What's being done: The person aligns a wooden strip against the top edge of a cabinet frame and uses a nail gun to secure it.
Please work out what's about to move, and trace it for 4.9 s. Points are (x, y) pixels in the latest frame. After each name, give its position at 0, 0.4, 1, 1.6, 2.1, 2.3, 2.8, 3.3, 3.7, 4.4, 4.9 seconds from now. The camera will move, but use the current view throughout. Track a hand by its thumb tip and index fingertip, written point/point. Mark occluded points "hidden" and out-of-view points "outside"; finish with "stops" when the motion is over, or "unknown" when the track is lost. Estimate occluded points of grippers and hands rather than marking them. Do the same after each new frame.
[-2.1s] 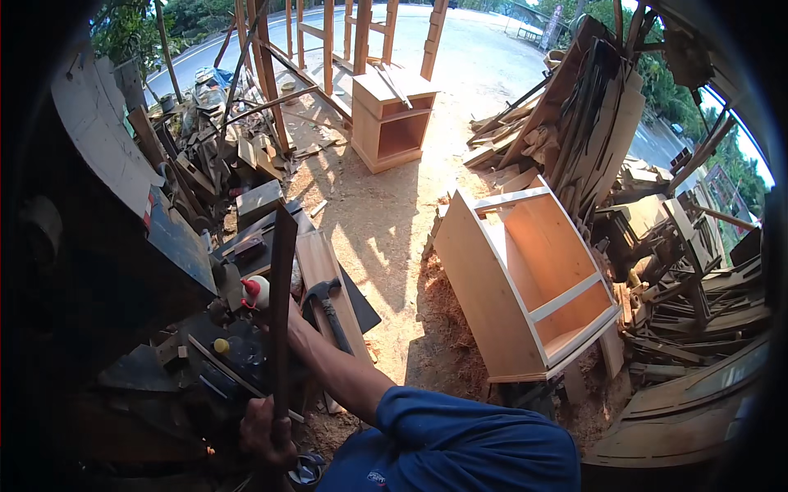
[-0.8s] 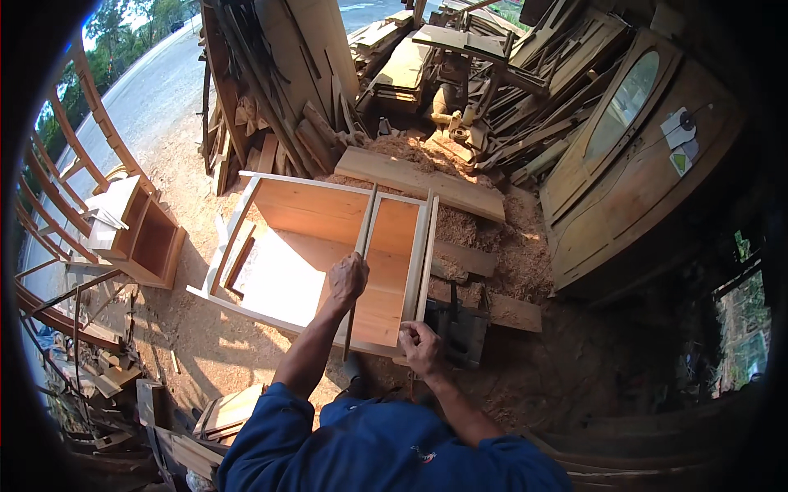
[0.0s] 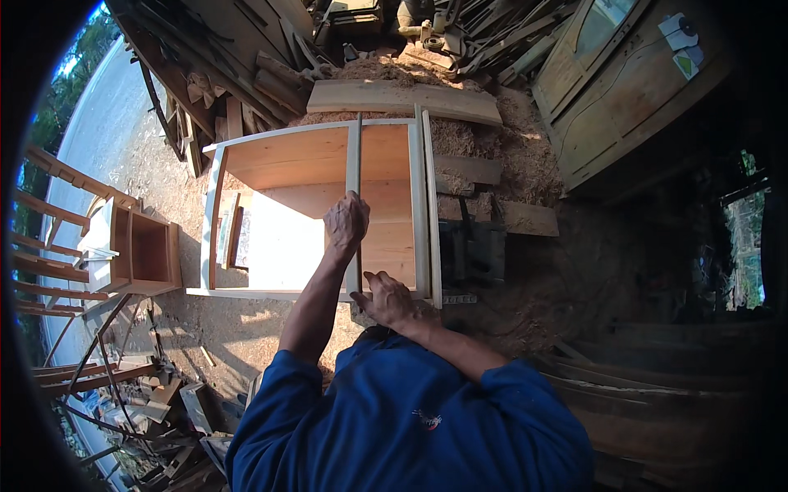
long thin wooden strip: (358, 209) (369, 210) (340, 219) (391, 136) (365, 185) (359, 189) (361, 201) (357, 207) (357, 209) (365, 202) (360, 212)
left hand: (363, 201)/(354, 206) (357, 230)/(361, 211) (371, 232)/(375, 218) (392, 195)/(385, 177) (363, 186)/(361, 191) (367, 190)/(359, 196) (369, 197)/(359, 201) (364, 207)/(353, 212) (364, 208)/(353, 212) (369, 203)/(364, 201) (354, 224)/(339, 224)
right hand: (355, 296)/(369, 274) (430, 223)/(437, 194) (454, 233)/(441, 218) (432, 219)/(433, 208) (371, 232)/(379, 224) (387, 235)/(393, 225) (416, 248)/(421, 244) (416, 254)/(419, 251) (416, 256)/(419, 253) (431, 250)/(426, 245) (445, 248)/(432, 252)

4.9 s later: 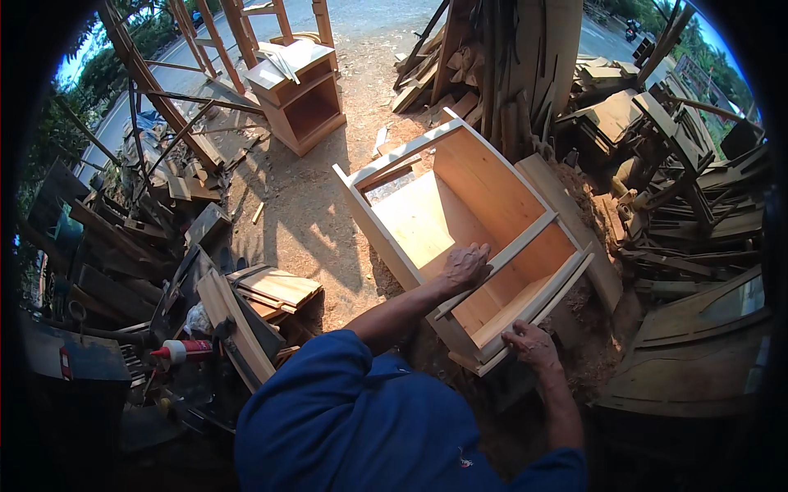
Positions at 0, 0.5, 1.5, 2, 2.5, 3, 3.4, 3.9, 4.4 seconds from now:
long thin wooden strip: (496, 266) (494, 265) (502, 278) (502, 278) (502, 278) (497, 284) (494, 275) (475, 274) (473, 269)
thin wooden trim strip: (544, 299) (539, 296) (376, 337) (392, 337) (410, 324) (417, 322) (422, 321) (429, 319) (428, 315)
left hand: (489, 268)/(481, 257) (438, 326)/(428, 316) (347, 304)/(344, 258) (405, 329)/(405, 322) (421, 324)/(421, 316) (432, 321)/(433, 312) (438, 318)/(438, 309) (449, 324)/(442, 313) (447, 324)/(442, 313)
right hand: (516, 346)/(507, 339) (516, 328)/(513, 324) (397, 350)/(391, 333) (454, 333)/(456, 321) (454, 324)/(459, 306) (452, 322)/(453, 304) (449, 318)/(445, 303) (458, 320)/(455, 305) (463, 312)/(454, 303)

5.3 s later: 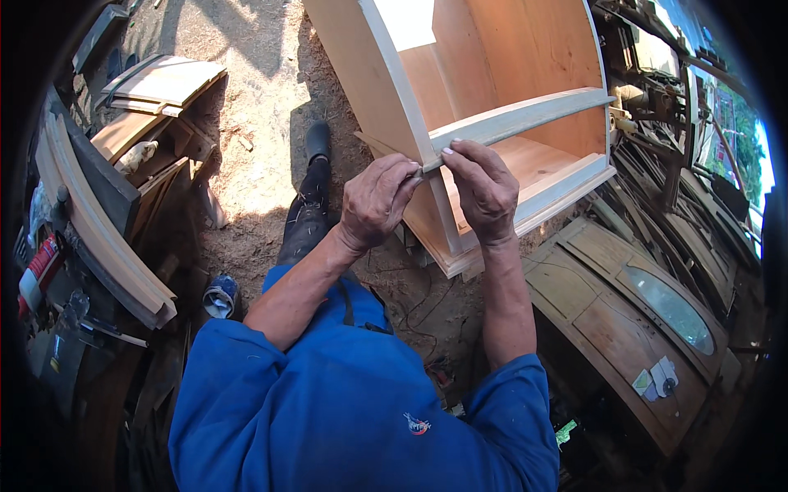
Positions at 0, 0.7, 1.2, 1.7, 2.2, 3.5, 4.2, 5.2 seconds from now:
long thin wooden strip: (522, 124) (523, 126) (535, 133) (535, 133) (529, 131) (518, 126) (510, 126) (503, 126)
thin wooden trim strip: (385, 150) (334, 168) (293, 193) (348, 198) (371, 160) (378, 148) (373, 142) (373, 141)
left hand: (415, 179)/(412, 164) (307, 147)/(294, 134) (172, 107)/(175, 107) (275, 146)/(271, 118) (394, 172)/(400, 153) (402, 174)/(408, 162) (408, 180)/(410, 165) (413, 187)/(414, 166)
right hand: (453, 166)/(446, 152) (449, 184)/(448, 162) (402, 295)/(391, 241) (407, 230)/(413, 209) (463, 175)/(462, 156) (452, 164)/(445, 151) (450, 175)/(449, 153) (435, 188)/(450, 158)

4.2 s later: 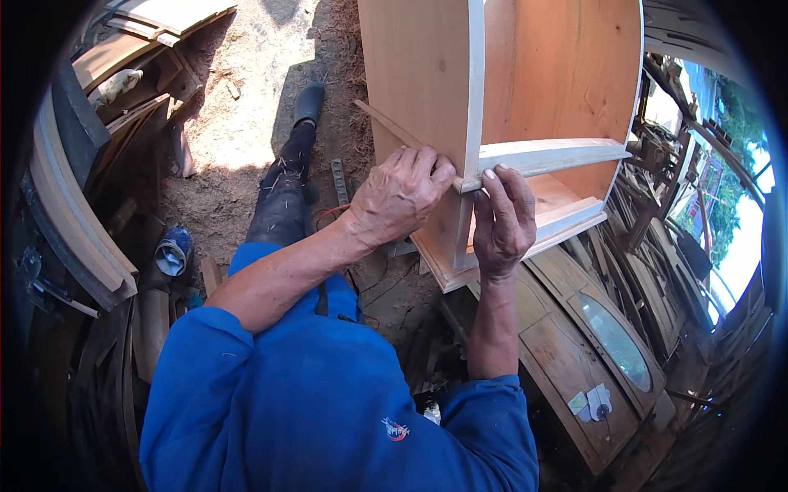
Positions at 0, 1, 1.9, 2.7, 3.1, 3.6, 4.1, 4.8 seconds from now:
long thin wooden strip: (548, 164) (544, 163) (563, 165) (558, 174) stops
thin wooden trim strip: (400, 133) (400, 131) (416, 139) hidden hidden hidden hidden hidden
left hand: (427, 183)/(434, 169) (431, 193)/(439, 171) (445, 192)/(428, 164) (408, 150)/(400, 141) (416, 171)/(405, 138) (414, 154)/(405, 139) (409, 147)/(401, 136) (410, 159)/(413, 148)
right hand: (473, 192)/(484, 172) (459, 203)/(485, 178) (459, 198)/(484, 171) (484, 180)/(490, 160) (486, 177)/(488, 163) (488, 176)/(491, 166) (466, 181)/(475, 170) (468, 180)/(472, 165)

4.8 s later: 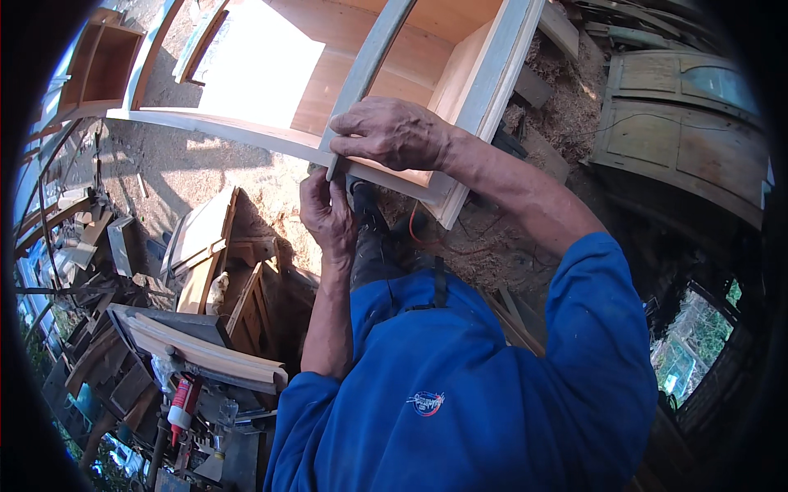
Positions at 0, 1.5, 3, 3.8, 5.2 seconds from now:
long thin wooden strip: (376, 61) (350, 77) (343, 82) stops
left hand: (337, 176)/(331, 170) (362, 163)/(346, 156) (367, 174)/(343, 161) stops
right hand: (353, 151)/(340, 144) (370, 144)/(352, 125) (372, 150)/(352, 131) stops

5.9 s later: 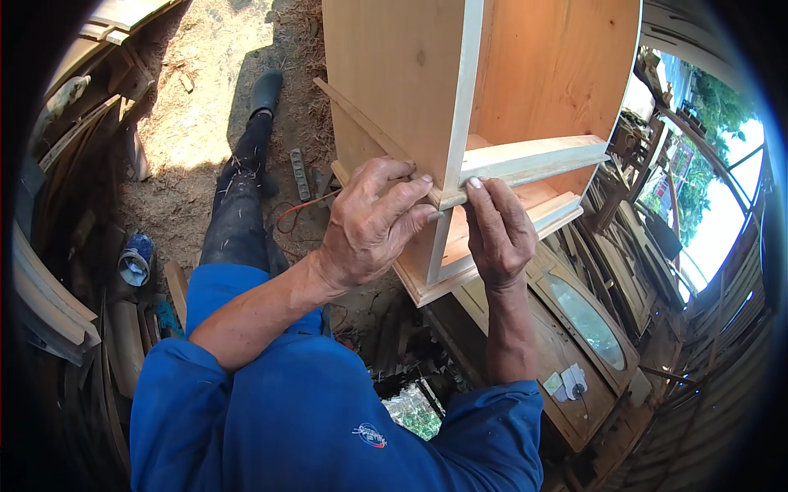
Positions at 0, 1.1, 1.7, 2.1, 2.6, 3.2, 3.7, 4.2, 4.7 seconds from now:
long thin wooden strip: (529, 172) (529, 174) (530, 172) (536, 175) (561, 188) (570, 180) (562, 161) stops
thin wooden trim strip: (369, 130) hidden (373, 137) (382, 143) hidden hidden hidden hidden hidden
right hand: (467, 194)/(474, 179) (468, 194)/(471, 182) (467, 194)/(469, 182) (460, 204)/(465, 181) (446, 199)/(452, 175) (525, 153)/(551, 151) (504, 126)/(557, 145) (319, 210)/(327, 192) (326, 102)/(341, 91)

